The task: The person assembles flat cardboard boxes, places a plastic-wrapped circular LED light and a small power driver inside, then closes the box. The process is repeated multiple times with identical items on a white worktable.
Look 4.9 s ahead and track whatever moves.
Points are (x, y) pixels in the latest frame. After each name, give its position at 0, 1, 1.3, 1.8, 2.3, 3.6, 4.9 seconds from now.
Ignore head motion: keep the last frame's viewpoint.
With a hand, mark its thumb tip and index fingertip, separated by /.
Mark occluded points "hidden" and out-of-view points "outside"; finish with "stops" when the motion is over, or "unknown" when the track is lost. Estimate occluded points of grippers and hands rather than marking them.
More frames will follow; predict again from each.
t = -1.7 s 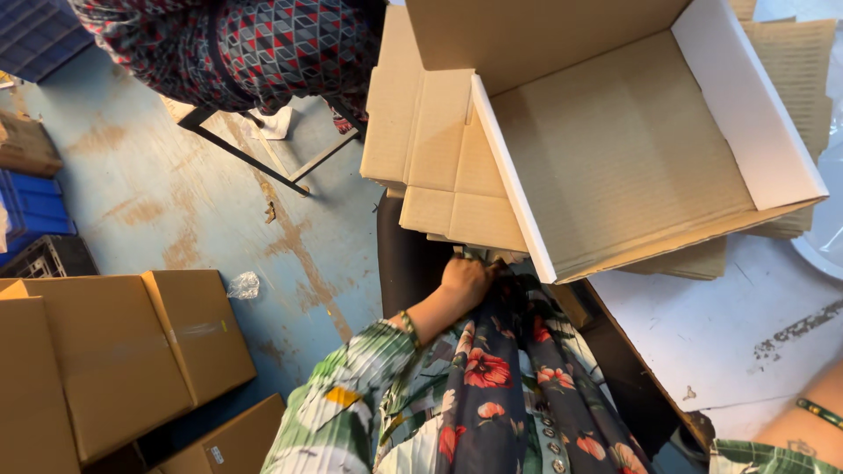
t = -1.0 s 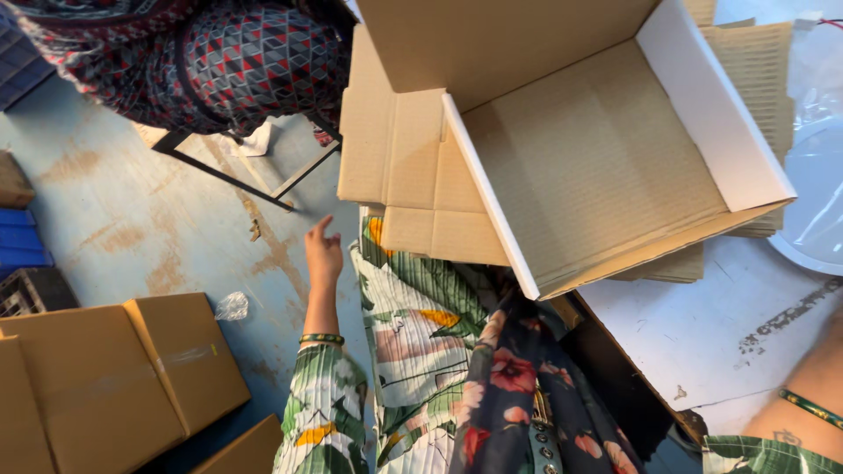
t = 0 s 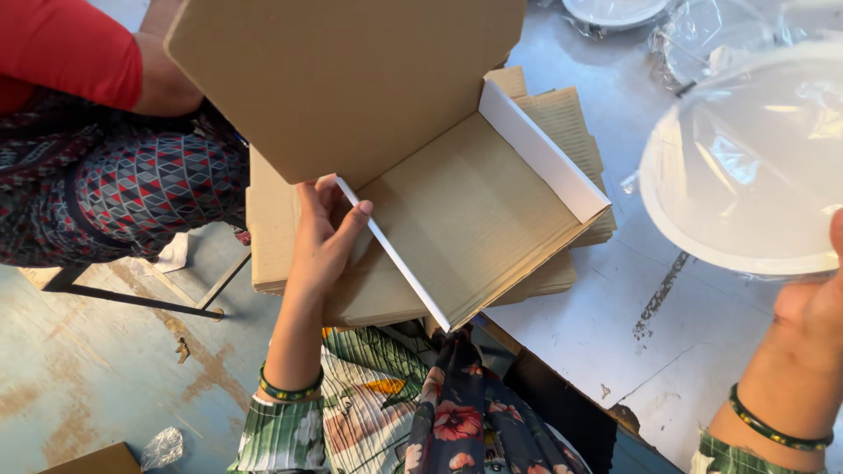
white and brown cardboard box: (461, 198) (452, 184) (448, 175) (459, 178) (457, 168) (457, 168) (496, 159)
plastic-wrapped round LED light with driver: (764, 165) (461, 218) (468, 219) (483, 213) stops
left hand: (366, 205)/(331, 164) (369, 198)/(333, 169) (375, 194)/(340, 166) (380, 197)/(347, 173) (422, 207)/(394, 162) (244, 173)/(177, 135) (354, 99)/(387, 95)
right hand: (818, 221)/(821, 187) (508, 198)/(498, 184) (441, 169)/(418, 119) (440, 158)/(447, 126) (447, 138)/(463, 132) (523, 35)/(537, 5) (660, 49)/(618, 30)

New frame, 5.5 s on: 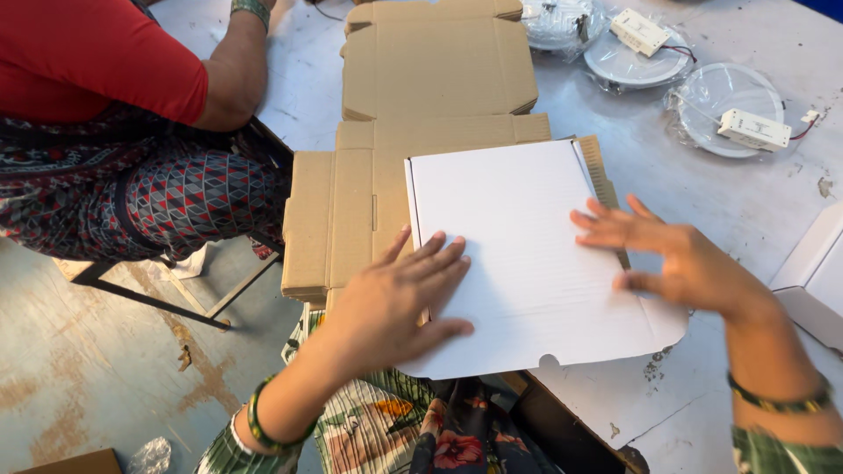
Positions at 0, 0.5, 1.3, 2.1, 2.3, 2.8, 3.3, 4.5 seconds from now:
white and brown cardboard box: (520, 250) (514, 252) (522, 246) (517, 255) (515, 259) (514, 251) (518, 239) (544, 226)
left hand: (476, 332)/(463, 260) (502, 356)/(472, 274) (455, 384)/(423, 332) (444, 378)/(414, 351) (441, 380)/(408, 362) (438, 380)/(414, 360) (442, 369)/(421, 350) (454, 334)/(442, 268)
right hand: (608, 296)/(583, 247) (541, 346)/(549, 289) (649, 343)/(638, 317) (641, 356)/(645, 322) (635, 359)/(639, 326) (629, 361)/(637, 321) (631, 348)/(635, 309) (677, 298)/(690, 229)

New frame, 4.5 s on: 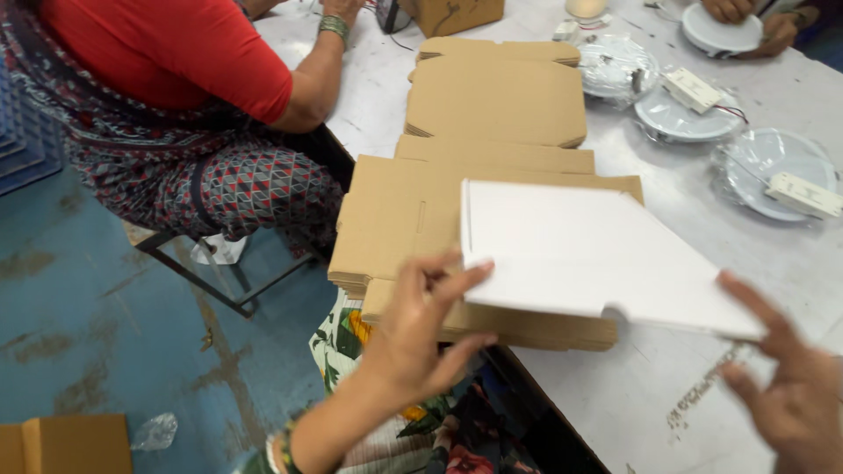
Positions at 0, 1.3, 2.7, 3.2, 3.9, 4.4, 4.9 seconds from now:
white and brown cardboard box: (580, 257) (561, 193) (560, 197) (558, 203) (559, 195) (575, 195) (569, 209)
left hand: (482, 340)/(483, 271) (452, 155)/(462, 86) (450, 157)/(468, 114) (438, 159)/(457, 123) (464, 170)/(458, 148) (430, 179)/(447, 189) (410, 209)/(448, 194)
right hand: (709, 346)/(728, 280) (739, 143)/(711, 122) (741, 154)/(713, 136) (721, 171)/(701, 151) (694, 178)/(695, 162) (771, 212)/(707, 207) (737, 241)/(705, 232)

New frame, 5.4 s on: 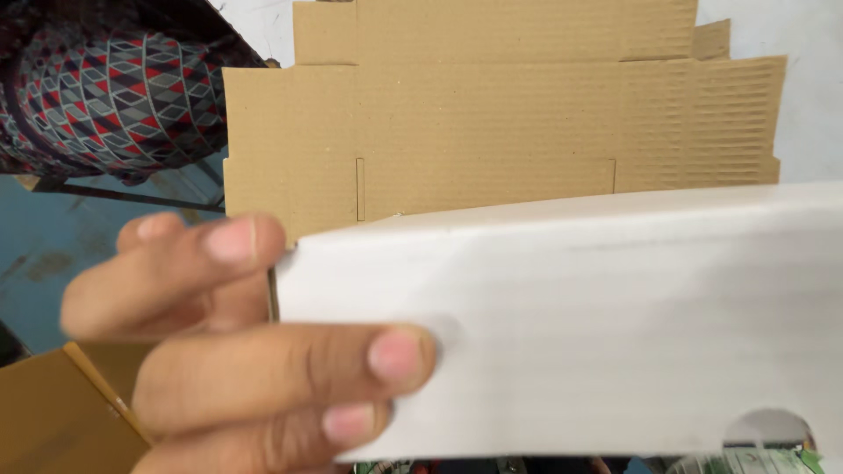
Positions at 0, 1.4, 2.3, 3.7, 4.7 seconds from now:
white and brown cardboard box: (580, 329) outside hidden hidden hidden
brown cardboard box blank: (487, 151) (487, 151) (491, 187) (555, 237) (548, 194)
left hand: outside/(328, 386) (387, 290)/(382, 276) (335, 317)/(301, 280) (482, 373)/(467, 347) (505, 255)/(483, 200)
right hand: outside/(812, 264) outside (605, 337)/(656, 298) (589, 340)/(594, 340) (627, 384)/(668, 341)

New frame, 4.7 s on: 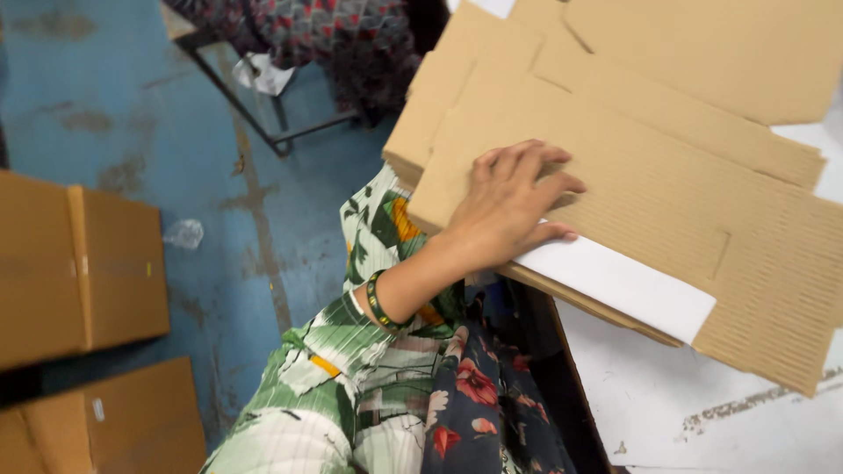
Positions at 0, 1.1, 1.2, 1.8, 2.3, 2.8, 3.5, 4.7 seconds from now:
brown cardboard box blank: (632, 198) (640, 189) (638, 186) (610, 191) (609, 192) (616, 194) (618, 199) (621, 203)
left hand: (572, 239)/(575, 189) (577, 241)/(582, 189) (567, 227)/(579, 175) (571, 56)/(545, 32) (567, 58)/(575, 37) (543, 53)/(561, 41) (583, 95)/(607, 69) (582, 32)/(588, 50)
right hand: (653, 347)/(704, 310) (675, 306)/(700, 274) (716, 354)/(745, 318) (720, 177)/(760, 156) (766, 160)/(792, 137) (777, 145)/(812, 138) (714, 143)/(716, 142) outside

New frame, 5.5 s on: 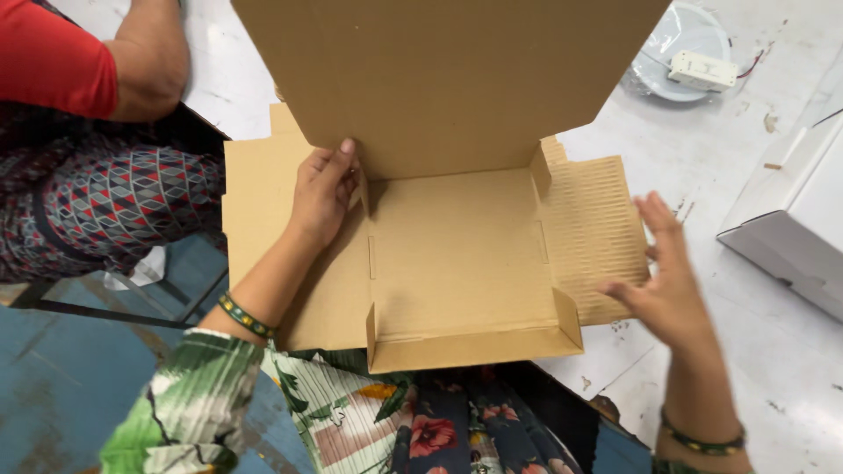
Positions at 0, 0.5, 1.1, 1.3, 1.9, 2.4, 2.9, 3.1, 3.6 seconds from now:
brown cardboard box blank: (457, 230) (456, 222) (446, 219) (447, 219) (440, 219) (439, 218) (433, 230) (435, 233) (437, 239)
left hand: (346, 140)/(354, 150) (345, 142)/(354, 156) (341, 146)/(353, 135) (339, 141)/(352, 130) (341, 141)/(353, 133) (338, 140)/(351, 146) (337, 133)/(356, 133) stops
right hand: (594, 291)/(649, 195) (576, 322)/(647, 229) (577, 288)/(622, 194) (575, 282)/(613, 193) (550, 291)/(526, 227) (555, 291)/(540, 251) (572, 345)/(525, 276) (568, 360)/(547, 287) (559, 282)/(546, 264)

